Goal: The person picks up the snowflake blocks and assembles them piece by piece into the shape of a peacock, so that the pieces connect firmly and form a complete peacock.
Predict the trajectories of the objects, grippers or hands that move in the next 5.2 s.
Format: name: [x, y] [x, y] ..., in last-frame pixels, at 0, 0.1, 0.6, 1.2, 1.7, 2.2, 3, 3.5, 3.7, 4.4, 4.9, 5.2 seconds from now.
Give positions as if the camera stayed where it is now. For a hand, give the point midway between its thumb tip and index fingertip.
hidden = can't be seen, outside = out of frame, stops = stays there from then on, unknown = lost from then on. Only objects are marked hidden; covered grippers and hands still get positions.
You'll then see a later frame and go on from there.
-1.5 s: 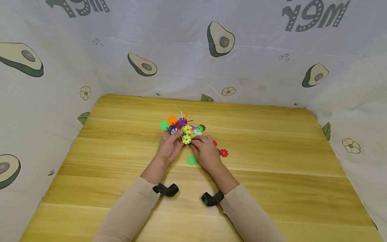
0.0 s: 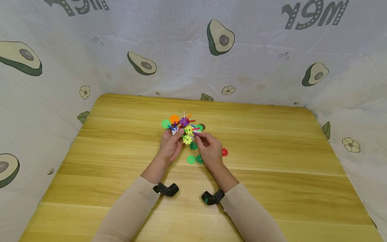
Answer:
multicolored snowflake block assembly: [182, 128] [182, 128] [179, 127] [180, 128] [183, 130] [185, 131] [186, 131] [182, 131] [185, 133] [186, 135] [190, 139] [191, 142]
purple snowflake block: [197, 134] [197, 134] [194, 133] [194, 135] [194, 140] [194, 143] [191, 147] [189, 145] [190, 148] [187, 152] [187, 156] [186, 158]
dark green snowflake block: [193, 146] [193, 146] [192, 146] [194, 144] [203, 130] [198, 133] [197, 136] [193, 136] [196, 139] hidden hidden hidden
left hand: [188, 126] [188, 126] [186, 125] [186, 126] [189, 125] [191, 126] [190, 126] [186, 126] [190, 126] [191, 127] [195, 130] [197, 132]
right hand: [202, 136] [201, 136] [200, 141] [200, 145] [211, 130] [208, 133] [204, 138] [205, 133] [205, 133] [205, 135] [217, 125] [213, 128]

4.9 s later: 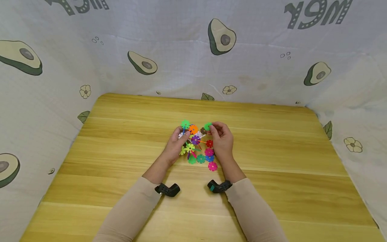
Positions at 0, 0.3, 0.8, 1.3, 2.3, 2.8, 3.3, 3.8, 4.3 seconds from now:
light green snowflake block: [208, 126] [204, 129] [202, 130] [199, 127] stops
right hand: [218, 125] [214, 128] [211, 130] [205, 138] [210, 129] [210, 131] [209, 131] [210, 132] [211, 130]

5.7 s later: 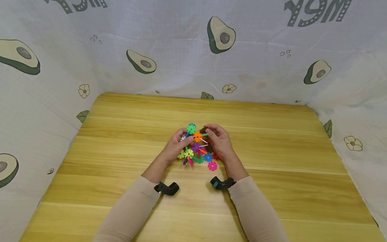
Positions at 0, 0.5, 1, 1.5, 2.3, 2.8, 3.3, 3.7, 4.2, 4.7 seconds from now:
multicolored snowflake block assembly: [192, 145] [192, 145] [192, 145] [186, 132] [183, 127] [182, 126] stops
purple snowflake block: [185, 161] [185, 161] [186, 162] [195, 146] hidden hidden hidden hidden hidden hidden
light green snowflake block: [204, 135] [205, 137] [205, 137] [195, 128] [178, 113] [170, 115] hidden hidden hidden hidden
brown snowflake block: [203, 130] [201, 132] [201, 132] [184, 116] [173, 115] [167, 118] [163, 121] stops
left hand: [199, 135] [199, 136] [199, 135] [190, 127] [188, 123] [189, 123] [189, 125] stops
right hand: [213, 128] [211, 130] [209, 130] [211, 136] [214, 141] [209, 140] [208, 136] [207, 135] [207, 134] [204, 139]

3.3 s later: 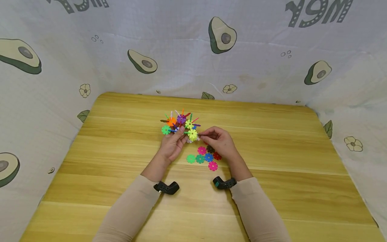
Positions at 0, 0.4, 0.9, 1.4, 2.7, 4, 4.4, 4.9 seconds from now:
pale gray snowflake block: [198, 138] [198, 138] [198, 138] [199, 138] [202, 133] [197, 126] stops
yellow snowflake block: hidden hidden hidden hidden hidden [193, 139] [198, 135] [199, 131]
right hand: [209, 137] [208, 135] [207, 134] [204, 139] [211, 132] [201, 141] [205, 136] [208, 132]

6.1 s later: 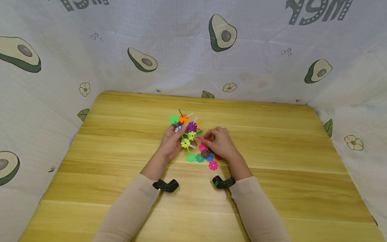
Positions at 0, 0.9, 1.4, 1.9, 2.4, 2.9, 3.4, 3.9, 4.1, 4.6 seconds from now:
multicolored snowflake block assembly: [186, 130] [196, 141] [196, 142] [200, 153] [200, 154] [198, 147] [192, 138] [195, 142] [197, 145] [198, 151]
light green snowflake block: hidden [205, 125] [211, 134] [216, 143] [217, 145] [213, 138] [202, 124] [207, 132] [209, 135] [214, 143]
brown snowflake block: [180, 112] [200, 122] [202, 124] hidden hidden hidden [197, 120] [203, 127] [205, 130] hidden
yellow snowflake block: [188, 150] [185, 159] [184, 160] [181, 166] [180, 167] [180, 164] [181, 157] [182, 161] [181, 162] [181, 166]
pink snowflake block: [203, 148] hidden hidden [210, 130] [208, 130] [202, 124] [188, 115] [194, 119] [197, 122] [202, 127]
dark brown snowflake block: [205, 154] hidden hidden hidden hidden hidden hidden [210, 133] [212, 129] [207, 131]
left hand: [192, 126] [201, 134] [202, 135] [210, 143] [211, 143] [207, 137] [197, 130] [202, 135] [204, 139] [209, 142]
right hand: [210, 140] [217, 141] [214, 138] [219, 127] [217, 128] [215, 126] [209, 153] [218, 134] [222, 127] [218, 129]

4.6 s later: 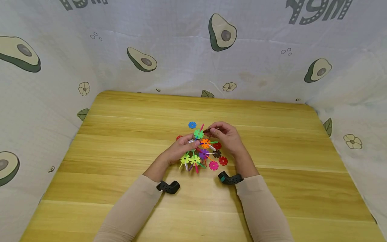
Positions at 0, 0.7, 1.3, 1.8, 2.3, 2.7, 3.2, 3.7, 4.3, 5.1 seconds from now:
multicolored snowflake block assembly: [198, 151] [199, 152] [191, 130] [214, 129] [231, 129] stops
brown snowflake block: hidden hidden [191, 114] [206, 112] [222, 118] stops
yellow snowflake block: [181, 165] [180, 166] [189, 153] hidden hidden hidden hidden hidden hidden hidden
pink snowflake block: [202, 127] [202, 129] [180, 112] [197, 115] [216, 119] stops
dark brown snowflake block: [207, 131] [206, 133] [185, 113] [202, 114] hidden hidden hidden hidden hidden hidden
white snowflake block: hidden hidden hidden hidden [190, 139] [190, 141] [191, 138] [191, 137] [191, 138] [186, 128]
blue snowflake block: [206, 142] [206, 142] [206, 142] [206, 142] [206, 142] [206, 142] [203, 136] [199, 135] [197, 135] [186, 122]
red snowflake block: [179, 137] [179, 137] hidden hidden [183, 140] [183, 141] [183, 143] stops
left hand: [209, 142] [209, 142] [196, 126] [205, 133] [199, 139] [199, 141] [199, 136] [198, 134] [198, 135] [191, 128]
right hand: [218, 129] [216, 131] [213, 122] [230, 120] [251, 119] [224, 128] [209, 136] [207, 135] [206, 137] [198, 157]

